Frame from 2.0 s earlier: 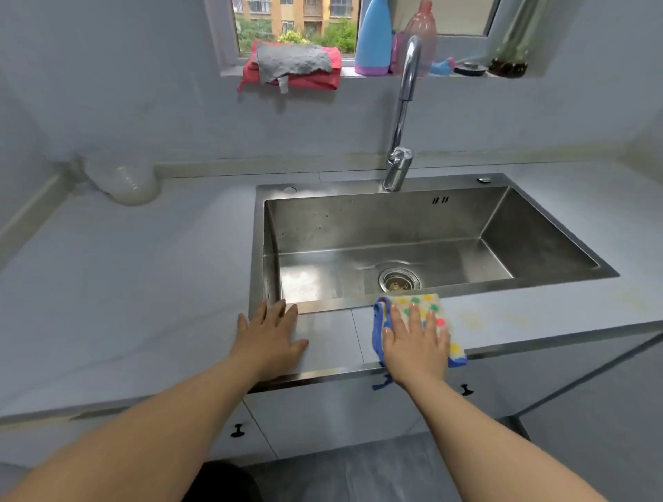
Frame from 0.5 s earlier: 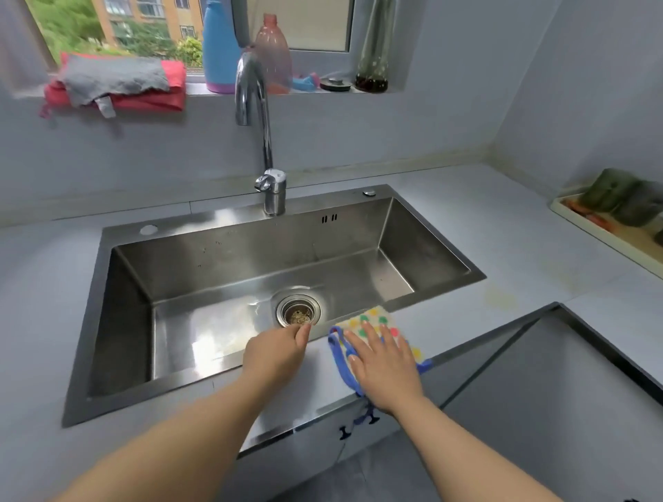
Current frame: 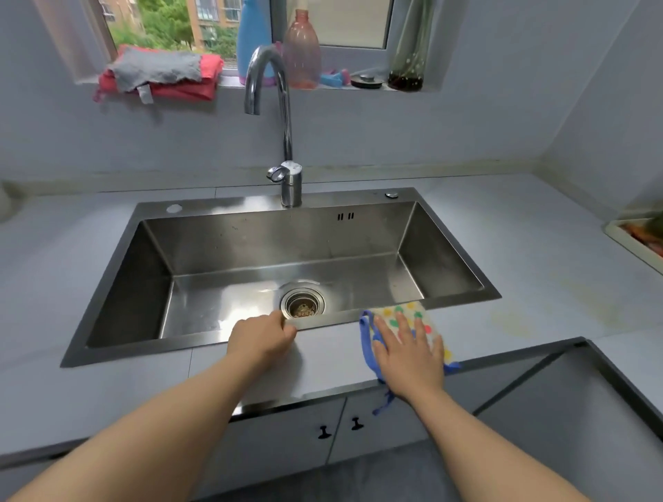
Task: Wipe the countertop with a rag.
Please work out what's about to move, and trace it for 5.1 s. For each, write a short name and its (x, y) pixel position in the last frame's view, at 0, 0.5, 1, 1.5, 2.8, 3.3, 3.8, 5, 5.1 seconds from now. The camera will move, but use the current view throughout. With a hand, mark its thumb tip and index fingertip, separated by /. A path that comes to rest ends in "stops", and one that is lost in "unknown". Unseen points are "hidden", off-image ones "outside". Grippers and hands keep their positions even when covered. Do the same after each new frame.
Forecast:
polka-dot rag with blue trim: (405, 342) (443, 343) (426, 349) (398, 346) (479, 326) (546, 322) (597, 324) (623, 313) (618, 313)
left hand: (283, 320)/(278, 325) (364, 341)/(339, 299) (352, 398)/(340, 308) (352, 396)/(341, 309) (429, 371)/(421, 298) (498, 301)/(498, 290) (527, 284)/(526, 265) (540, 285)/(542, 274) (538, 280)/(539, 271)
right hand: (379, 336)/(379, 309) (418, 336)/(421, 310) (397, 339)/(400, 311) (371, 344)/(369, 315) (452, 316)/(459, 292) (523, 303)/(535, 294) (569, 308)/(579, 293) (597, 301)/(600, 283) (593, 296)/(600, 281)

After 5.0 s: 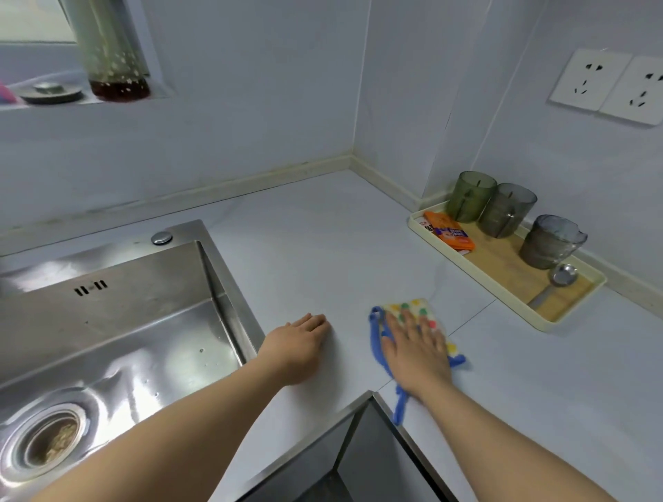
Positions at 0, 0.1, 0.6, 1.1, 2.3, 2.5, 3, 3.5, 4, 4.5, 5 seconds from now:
polka-dot rag with blue trim: (412, 337) (407, 340) (367, 328) (373, 303) (332, 261) (282, 259) (289, 241) (269, 241) (311, 221) (348, 212) (302, 212)
left hand: (321, 333)/(330, 312) (317, 329)/(326, 309) (302, 300)/(310, 282) (311, 288)/(314, 273) (239, 277)/(237, 249) (243, 259)/(239, 247) (245, 248)/(244, 239) (235, 239)/(232, 236) (235, 268)/(231, 255) (267, 227)/(258, 209) (281, 224)/(265, 210)
right hand: (385, 331)/(390, 303) (381, 327)/(391, 301) (337, 312)/(351, 292) (344, 293)/(351, 275) (307, 256)/(311, 242) (258, 264)/(253, 253) (270, 243)/(266, 227) (244, 245)/(241, 228) (291, 217)/(296, 205) (329, 206)/(335, 196) (283, 210)/(283, 198)

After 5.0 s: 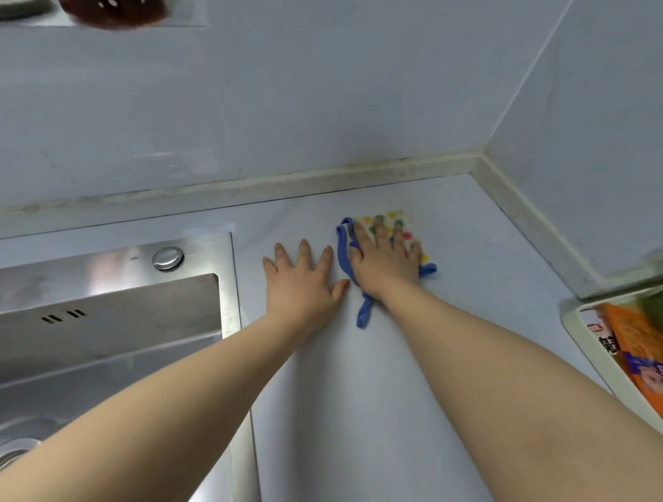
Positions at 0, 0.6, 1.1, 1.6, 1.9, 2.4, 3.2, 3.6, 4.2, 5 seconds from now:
polka-dot rag with blue trim: (383, 249) (428, 328) (337, 358) (310, 480) outside outside outside outside outside outside
left hand: (345, 274)/(326, 237) (336, 313)/(329, 278) (214, 379)/(232, 341) (202, 450)/(228, 406) outside outside outside outside outside outside
right hand: (353, 243)/(358, 217) (394, 312)/(406, 280) (295, 353)/(308, 312) (262, 476)/(280, 411) outside/(319, 476) outside outside outside outside outside

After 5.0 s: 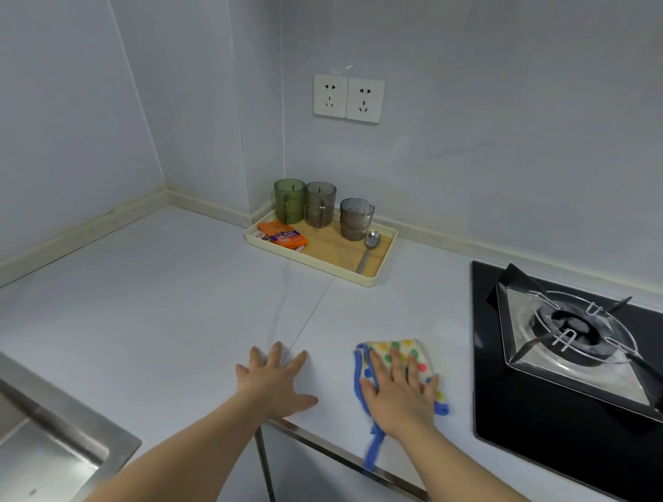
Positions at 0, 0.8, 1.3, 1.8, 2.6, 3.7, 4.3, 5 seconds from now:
polka-dot rag with blue trim: (399, 379) (403, 384) (437, 371) (425, 340) (410, 344) (436, 319) (435, 334) (431, 455)
left hand: (315, 394)/(303, 346) (320, 395)/(312, 345) (383, 383)/(369, 338) (382, 389)/(362, 321) (378, 384)/(362, 316) (391, 384)/(380, 317) (387, 385)/(375, 317) (351, 444)/(358, 402)
right hand: (368, 374)/(375, 343) (377, 380)/(381, 349) (411, 359)/(424, 335) (401, 337)/(401, 313) (384, 346)/(385, 319) (412, 312)/(417, 292) (411, 329)/(415, 306) (397, 449)/(406, 406)

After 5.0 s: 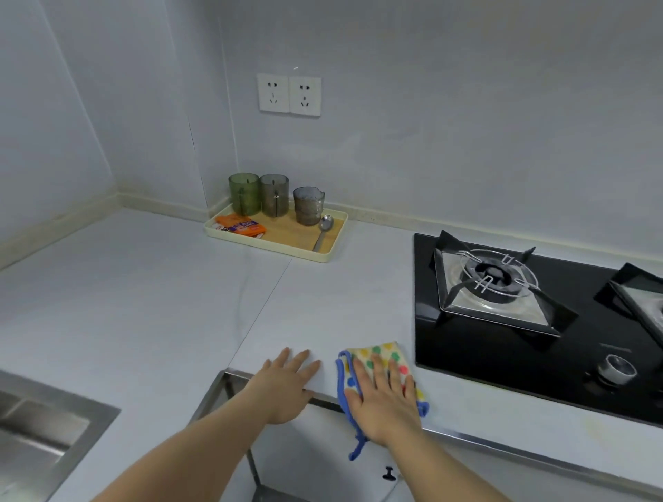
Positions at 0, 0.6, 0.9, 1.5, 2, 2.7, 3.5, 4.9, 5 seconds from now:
polka-dot rag with blue trim: (379, 383) (399, 419) (469, 430) (443, 412) (503, 428) (528, 434) (580, 445) outside outside
left hand: (312, 385)/(318, 353) (283, 414)/(312, 377) (343, 414)/(357, 377) (370, 420)/(387, 379) (399, 431)/(423, 391) (444, 456)/(460, 400) (533, 447)/(531, 392) outside/(616, 429) outside/(617, 426)
right hand: (351, 382)/(357, 349) (354, 426)/(381, 382) (408, 420)/(439, 385) (403, 410)/(417, 373) (469, 423)/(471, 386) (498, 439)/(486, 398) (541, 437)/(537, 401) outside/(656, 434) outside/(659, 434)

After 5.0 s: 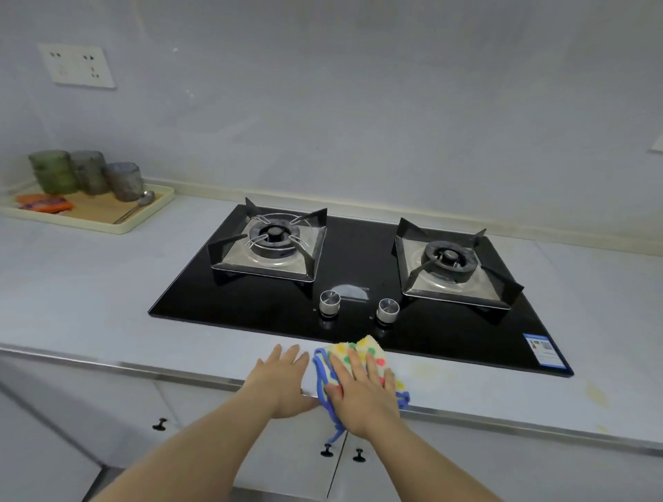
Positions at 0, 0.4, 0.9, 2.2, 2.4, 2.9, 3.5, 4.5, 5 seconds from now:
polka-dot rag with blue trim: (359, 377) (370, 377) (441, 389) (430, 394) (484, 401) (486, 403) (515, 400) (583, 409) (650, 406)
left hand: (322, 394)/(308, 345) (315, 396)/(308, 343) (334, 415)/(312, 342) (367, 405)/(369, 359) (369, 412)/(369, 359) (379, 410)/(370, 360) (418, 399)/(392, 378) (545, 386)/(545, 351) (589, 411)/(564, 350)
right hand: (330, 376)/(334, 346) (341, 373)/(346, 343) (415, 380)/(420, 352) (405, 390)/(407, 358) (458, 391)/(462, 362) (457, 397)/(459, 366) (483, 389)/(488, 361) (545, 389)/(555, 370) (613, 384)/(624, 364)

